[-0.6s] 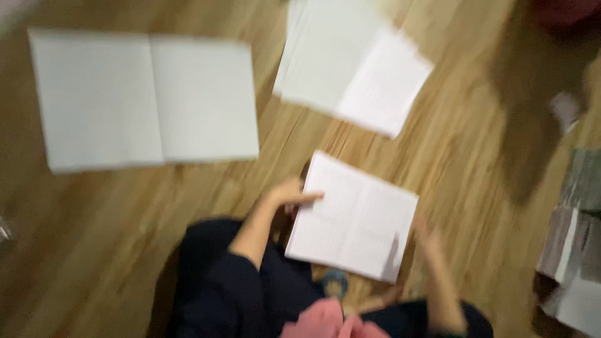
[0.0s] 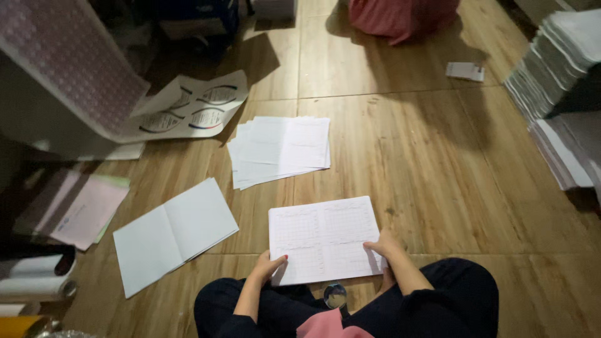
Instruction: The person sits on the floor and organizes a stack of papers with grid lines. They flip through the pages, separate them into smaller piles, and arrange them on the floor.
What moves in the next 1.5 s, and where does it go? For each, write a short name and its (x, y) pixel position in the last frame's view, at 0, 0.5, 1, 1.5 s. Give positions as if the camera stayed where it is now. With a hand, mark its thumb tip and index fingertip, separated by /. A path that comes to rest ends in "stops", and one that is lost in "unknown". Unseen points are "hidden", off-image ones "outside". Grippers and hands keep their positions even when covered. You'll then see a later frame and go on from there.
left hand: (291, 259)/(286, 253) (288, 260)/(283, 258) (282, 247)/(282, 252) (286, 251)/(280, 252)

